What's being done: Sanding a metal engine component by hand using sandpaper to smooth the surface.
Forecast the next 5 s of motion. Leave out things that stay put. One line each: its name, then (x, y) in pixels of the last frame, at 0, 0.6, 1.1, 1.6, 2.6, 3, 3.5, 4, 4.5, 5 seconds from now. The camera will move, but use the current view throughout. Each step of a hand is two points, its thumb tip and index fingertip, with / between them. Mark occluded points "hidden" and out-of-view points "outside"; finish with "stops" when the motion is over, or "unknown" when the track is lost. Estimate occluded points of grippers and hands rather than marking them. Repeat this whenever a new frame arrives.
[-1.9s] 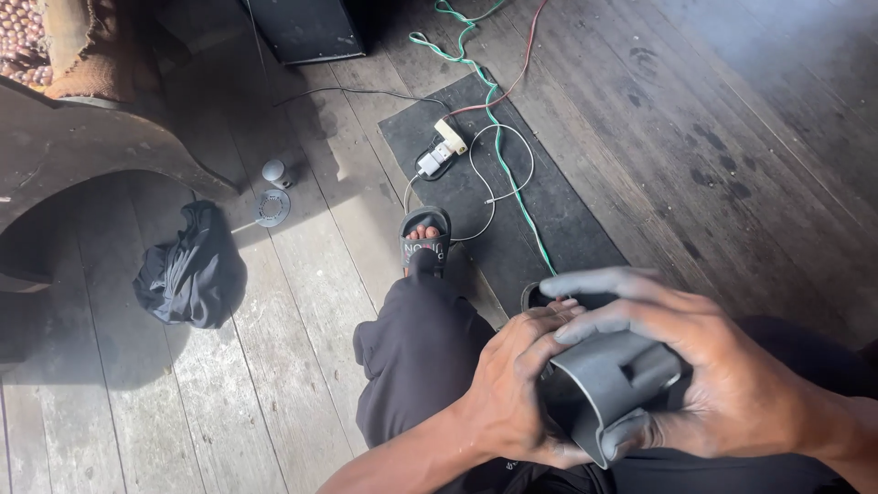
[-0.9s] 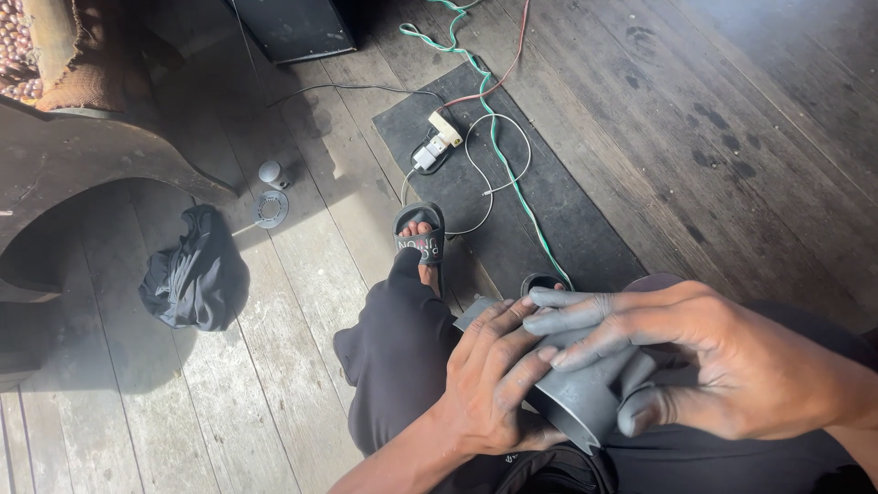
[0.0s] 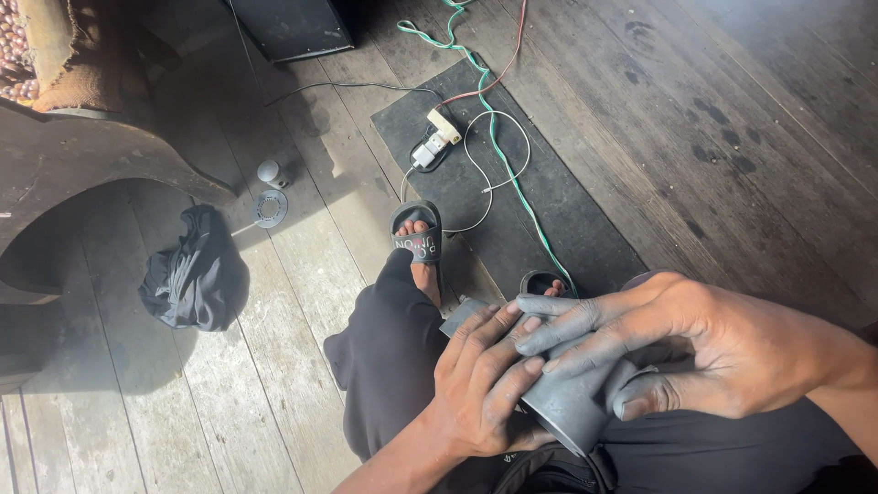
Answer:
gray metal engine housing: (565, 387) (564, 384) (563, 382) (560, 365) (556, 365) (555, 358) (554, 352) (552, 348) (550, 347) (557, 351)
small dark sandpaper piece: hidden hidden hidden hidden (608, 324) (626, 298) (628, 301) (649, 307) (626, 302) (603, 308)
left hand: (576, 415)/(537, 357) (565, 414)/(541, 366) (570, 427)/(535, 362) (583, 404)/(535, 336) (585, 432)/(530, 298) (582, 426)/(526, 296) (584, 419)/(524, 290) (583, 415)/(526, 292) (580, 418)/(525, 291) (593, 404)/(515, 291)
right hand: (627, 432)/(558, 385) (623, 463)/(559, 351) (632, 389)/(547, 339) (599, 356)/(536, 296) (610, 344)/(574, 266) (631, 335)/(640, 300) (648, 342)/(622, 314) (663, 315)/(642, 300) (646, 331)/(630, 279) (637, 339)/(620, 313)

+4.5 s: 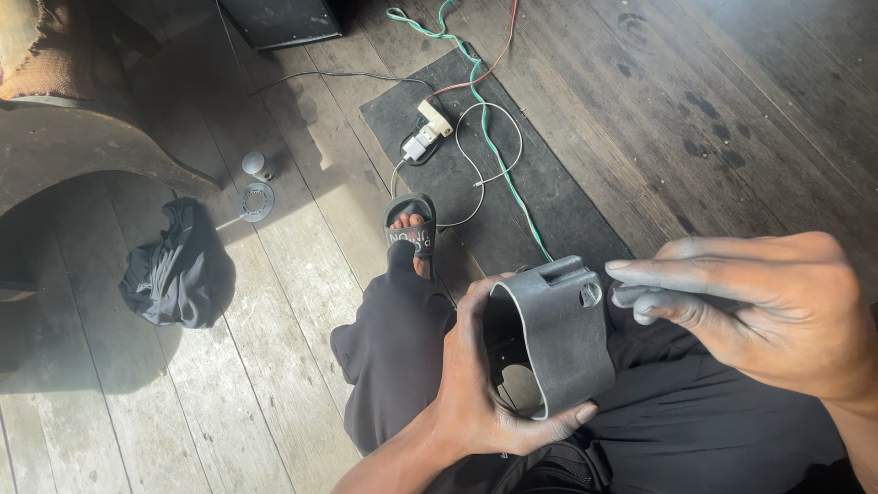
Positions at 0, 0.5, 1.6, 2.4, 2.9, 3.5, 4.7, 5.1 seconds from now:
gray metal engine housing: (550, 339) (557, 343) (557, 328) (558, 326) (561, 330) (553, 356) (526, 355) (530, 354)
small dark sandpaper piece: (626, 294) (603, 300) (609, 295) (598, 289) (603, 287) (614, 275) (601, 283) (587, 315)
left hand: (581, 409)/(525, 283) (593, 396)/(514, 284) (603, 361)/(519, 313) (597, 366)/(513, 299) (597, 376)/(533, 274) (558, 412)/(540, 283) (492, 380)/(540, 302) (450, 323)/(482, 285)
right hand: (645, 322)/(630, 270) (636, 330)/(620, 304) (632, 325)/(628, 295) (623, 311)/(621, 284) (632, 314)/(609, 285) (646, 313)/(639, 286) (639, 304)/(609, 273) (596, 320)/(596, 312)

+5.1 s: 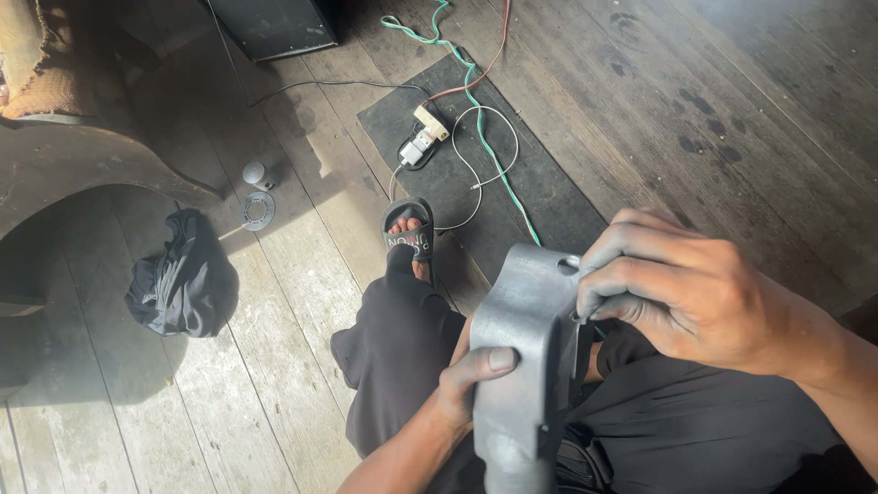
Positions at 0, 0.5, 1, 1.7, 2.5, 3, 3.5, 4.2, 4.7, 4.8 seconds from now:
gray metal engine housing: (528, 354) (524, 349) (524, 350) (529, 350) (522, 355) (515, 351) (509, 343) (510, 346) (508, 350) (510, 359)
small dark sandpaper piece: (582, 314) (580, 288) (585, 279) hidden hidden (551, 326) (536, 308) (513, 324) (542, 294) (536, 275)
left hand: (448, 325)/(479, 286) (448, 332)/(475, 295) (486, 382)/(513, 323) (501, 354)/(522, 298) (485, 317)/(523, 313) (464, 318)/(512, 303) (464, 326)/(512, 300) (463, 326)/(513, 305) (484, 381)/(512, 285) (494, 393)/(516, 279)
right hand: (591, 319)/(591, 311) (599, 299)/(600, 282) (597, 306)/(601, 292) (616, 268)/(594, 272) (572, 298)/(554, 291) (585, 332)/(558, 315) (571, 373)/(538, 314) (588, 474)/(523, 347) (624, 453)/(549, 318) (628, 424)/(555, 296)

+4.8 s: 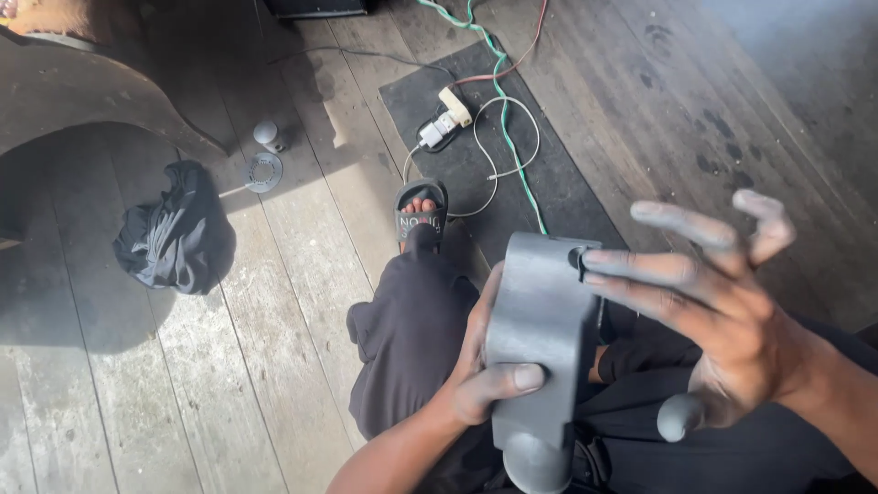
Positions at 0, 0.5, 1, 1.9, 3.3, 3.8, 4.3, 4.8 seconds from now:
gray metal engine housing: (540, 346) (581, 345) (561, 352) (579, 356) (577, 348) (571, 347) (571, 352) (577, 353)
small dark sandpaper piece: (580, 263) (601, 281) (582, 278) (550, 293) (585, 270) (579, 301) (578, 336) (583, 306)
left hand: (527, 379)/(549, 267) (588, 402)/(560, 257) (555, 373)/(571, 268) (585, 393)/(574, 268) (584, 403)/(563, 264) (583, 397)/(563, 264) (585, 415)/(568, 274) (589, 409)/(567, 274)
right hand: (671, 421)/(592, 287) (723, 448)/(613, 297) (666, 427)/(593, 298) (629, 462)/(561, 322) (648, 415)/(581, 292) (655, 434)/(581, 318) (672, 433)/(590, 361) (644, 414)/(586, 323)

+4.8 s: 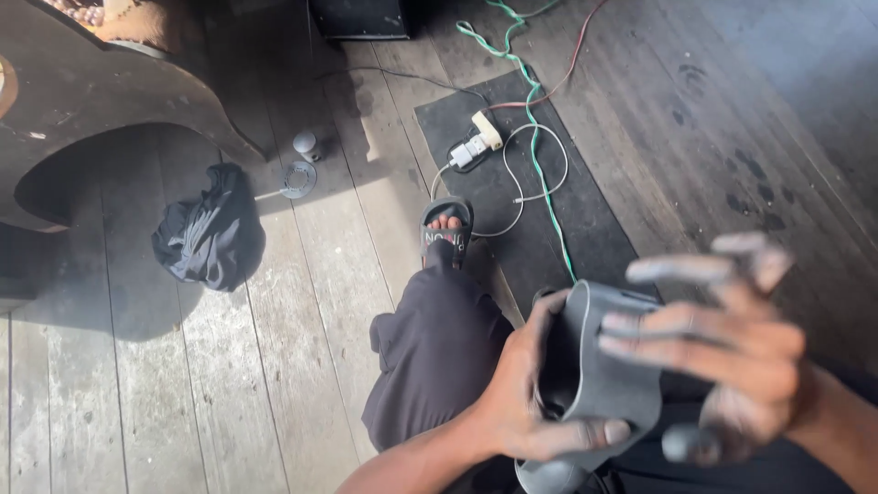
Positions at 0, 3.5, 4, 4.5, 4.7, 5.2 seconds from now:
gray metal engine housing: (599, 376) (581, 362) (588, 365) (600, 365) (596, 370) (595, 373)
small dark sandpaper piece: (608, 329) hidden hidden hidden (723, 307) (616, 321)
left hand: (610, 432)/(593, 297) (576, 433)/(564, 300) (588, 435)/(573, 302) (599, 434)/(581, 303) (599, 440)/(572, 297) (593, 439)/(580, 301)

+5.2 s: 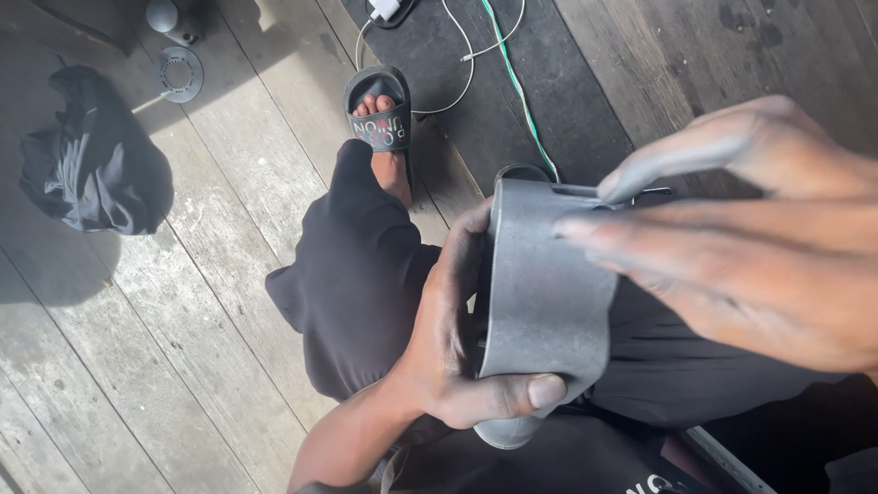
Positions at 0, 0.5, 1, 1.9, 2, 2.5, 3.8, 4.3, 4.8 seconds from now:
gray metal engine housing: (546, 298) (520, 297) (523, 295) (558, 292) (576, 293) (617, 301) (619, 292) (626, 303) (618, 303)
small dark sandpaper piece: (576, 220) (526, 244) (546, 258) (573, 209) (594, 251) (609, 329) (610, 270) (615, 317) (612, 339)
left hand: (541, 387)/(528, 197) (510, 372)/(523, 202) (515, 371)/(526, 196) (551, 391)/(540, 178) (570, 417)/(563, 181) (611, 402)/(587, 195) (615, 394)/(606, 185) (607, 399)/(596, 181) (599, 417)/(581, 189)
right hand: (629, 270)/(587, 231) (575, 300)/(543, 271) (569, 312)/(546, 285) (621, 367)/(605, 228) (660, 423)/(638, 281) (704, 404)/(656, 369) (704, 422)/(653, 330) (700, 411)/(699, 313) (722, 388)/(691, 324)

